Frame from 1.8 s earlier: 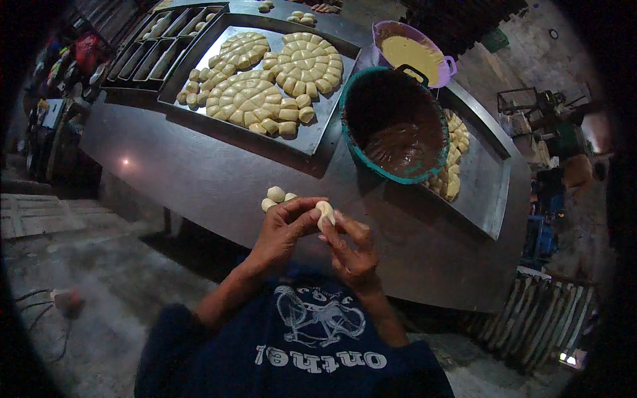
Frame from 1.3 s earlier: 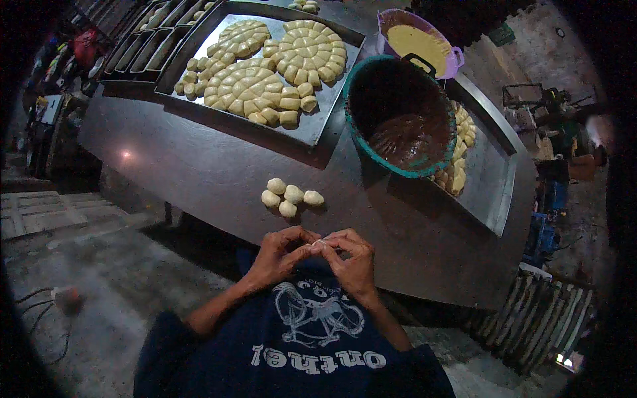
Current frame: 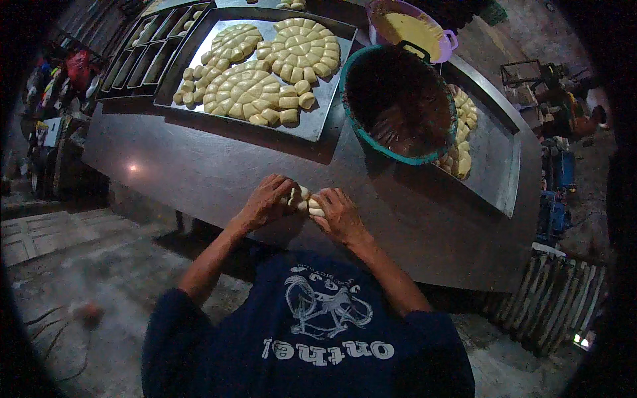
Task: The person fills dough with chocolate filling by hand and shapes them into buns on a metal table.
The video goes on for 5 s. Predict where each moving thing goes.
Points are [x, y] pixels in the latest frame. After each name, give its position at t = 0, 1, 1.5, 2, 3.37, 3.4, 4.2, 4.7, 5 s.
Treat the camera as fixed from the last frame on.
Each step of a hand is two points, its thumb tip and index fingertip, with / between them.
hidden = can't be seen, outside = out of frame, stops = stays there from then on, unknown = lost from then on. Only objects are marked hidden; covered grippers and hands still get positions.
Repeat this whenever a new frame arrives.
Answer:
pale dough ball: [317, 211] [298, 200] [298, 191] [322, 192] stops
pale dough ball: [302, 193] hidden hidden hidden [297, 176] stops
pale dough ball: [302, 205] hidden hidden hidden hidden hidden [294, 190] stops
pale dough ball: [315, 202] [295, 190] [297, 180] [320, 181] stops
chocolate-filled dough piece: hidden hidden hidden hidden [471, 175] [469, 177] [365, 208] [383, 165] [393, 141]
left hand: [291, 205]/[295, 189] [277, 195]/[283, 184] [285, 207]/[290, 166] [300, 191]/[303, 172] [306, 196]/[308, 191] [313, 196]/[317, 191] [360, 189]/[369, 166] [381, 248]/[391, 218] [358, 193]/[358, 178]
right hand: [313, 220]/[315, 192] [295, 207]/[301, 187] [294, 204]/[298, 170] [314, 200]/[317, 174] [478, 179]/[477, 173] [477, 180]/[476, 173] [364, 208]/[367, 193] [354, 230]/[344, 208] [399, 151]/[390, 132]

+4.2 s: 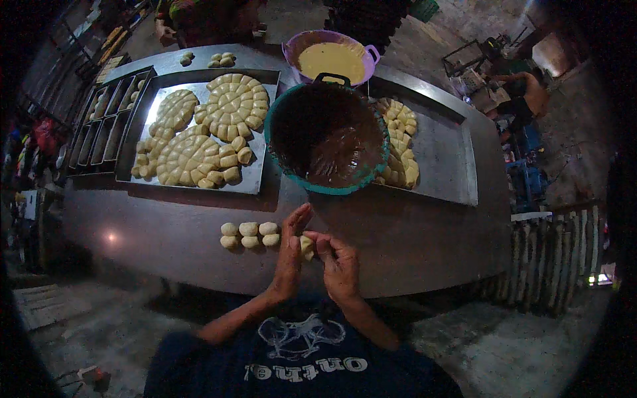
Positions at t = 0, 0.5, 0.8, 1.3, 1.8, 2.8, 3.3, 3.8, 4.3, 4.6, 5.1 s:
chocolate-filled dough piece: [308, 247] [316, 204] [321, 179] [291, 148] [283, 133] [285, 156] [294, 196] [306, 224] [304, 251] [297, 253] [299, 244]
left hand: [294, 232]/[304, 208] [327, 281]/[330, 251] [294, 236]/[297, 221] [230, 219]/[238, 219] [234, 218]/[242, 219] [232, 215]/[240, 217] [269, 214]/[288, 208] [274, 225]/[289, 222] [297, 255]/[296, 243] [283, 232]/[296, 233] [295, 249]/[299, 234]
right hand: [308, 247]/[309, 232] [300, 269]/[289, 251] [328, 186]/[319, 169] [288, 143]/[289, 132] [285, 131]/[282, 123] [283, 151]/[278, 144] [300, 207]/[294, 168] [325, 232]/[327, 202] [318, 250]/[310, 235] [316, 255]/[308, 243] [305, 250]/[310, 236]

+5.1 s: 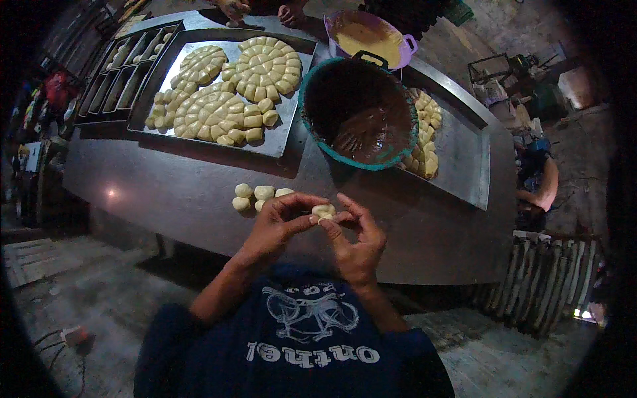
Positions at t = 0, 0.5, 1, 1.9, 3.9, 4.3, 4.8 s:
chocolate-filled dough piece: [322, 212] [327, 208] [328, 222] [355, 215] hidden [339, 206] [339, 206]
left hand: [318, 217]/[323, 203] [317, 205]/[323, 200] [325, 226]/[332, 217] [293, 217]/[287, 181] [384, 226]/[391, 206] [372, 249]/[375, 230] [260, 155]/[264, 153]
right hand: [328, 220]/[336, 205] [327, 229]/[329, 216] [330, 222]/[336, 206] [356, 224]/[358, 216] [337, 222]/[364, 208] [345, 237]/[335, 217] [369, 35]/[364, 20]

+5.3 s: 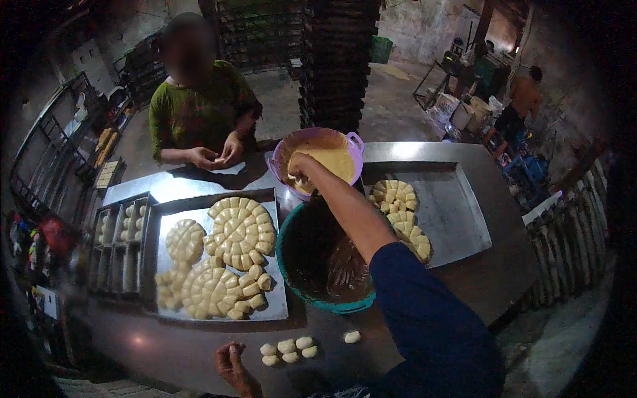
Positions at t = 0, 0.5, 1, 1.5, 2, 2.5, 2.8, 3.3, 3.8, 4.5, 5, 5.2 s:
custard-filled dough piece: [296, 176] [291, 181] [308, 191] [351, 334] [337, 344] [345, 366] [337, 362] [341, 357] [342, 353] [344, 358] [355, 366] [353, 362]
left hand: [232, 348]/[235, 347] [229, 349]/[232, 346] [279, 331]/[285, 326] [329, 343]/[343, 336] [335, 352]/[326, 343] [334, 362]/[339, 358] [324, 351]/[338, 346] [335, 362]/[337, 346] [328, 347]/[340, 340] [351, 358]/[351, 357] [359, 367]/[353, 346] [356, 366]/[349, 341]
right hand: [293, 179]/[292, 181] [282, 176]/[286, 180] [317, 199]/[301, 165] [366, 344]/[358, 299] [356, 355]/[347, 352] [362, 360]/[357, 356] [350, 368]/[343, 361] [349, 357]/[351, 345] [349, 361]/[345, 357] [355, 353]/[354, 349] [363, 363]/[362, 350] [357, 365]/[355, 351]

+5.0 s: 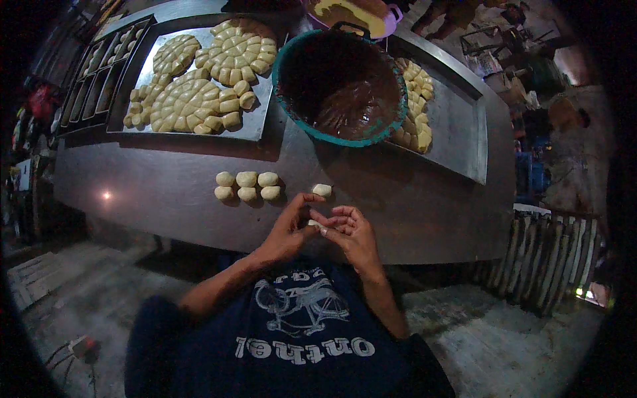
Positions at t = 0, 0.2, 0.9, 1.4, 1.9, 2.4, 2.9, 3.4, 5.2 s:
custard-filled dough piece: [317, 226] [314, 222] [320, 204] stops
chocolate-filled dough piece: hidden hidden hidden hidden hidden [375, 173] [333, 237] [389, 69] [318, 143]
left hand: [320, 230]/[321, 200] [317, 227]/[318, 193] [256, 199]/[253, 184] [245, 187]/[242, 178] [254, 182]/[250, 173] [290, 190]/[289, 172] [342, 272]/[358, 206] [188, 167]/[203, 166] [290, 165]/[314, 162]
right hand: [326, 227]/[329, 212] [317, 229]/[320, 211] [398, 163]/[397, 157] [424, 122]/[424, 115] [389, 114]/[390, 104] [397, 170]/[390, 152] [330, 247]/[329, 223] [406, 99]/[391, 71] [330, 155]/[321, 110]

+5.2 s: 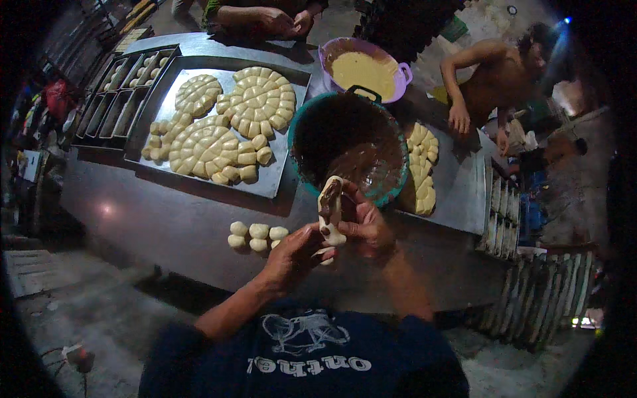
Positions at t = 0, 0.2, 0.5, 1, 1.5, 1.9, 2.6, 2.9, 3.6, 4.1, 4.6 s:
chocolate-filled dough piece: [330, 210] [338, 226] [332, 250] [335, 284] [320, 260] [327, 259] [327, 271] [341, 262] [355, 252] stops
left hand: [305, 227]/[325, 225] [307, 232]/[322, 231] [298, 229]/[306, 229] [314, 263]/[317, 261] [304, 241]/[313, 236] [320, 254]/[324, 237] [319, 257]/[321, 250] [328, 252]/[328, 247] [311, 236]/[315, 210] [300, 239]/[302, 217] [310, 246]/[312, 231]
right hand: [341, 224]/[336, 180] [339, 241]/[342, 194] [339, 255]/[343, 235] [335, 270]/[332, 254] [318, 263]/[318, 252] [328, 250]/[332, 242] [331, 258]/[331, 245] [338, 252]/[339, 247] [352, 258]/[351, 247] [407, 204]/[406, 197] [404, 197]/[405, 189]

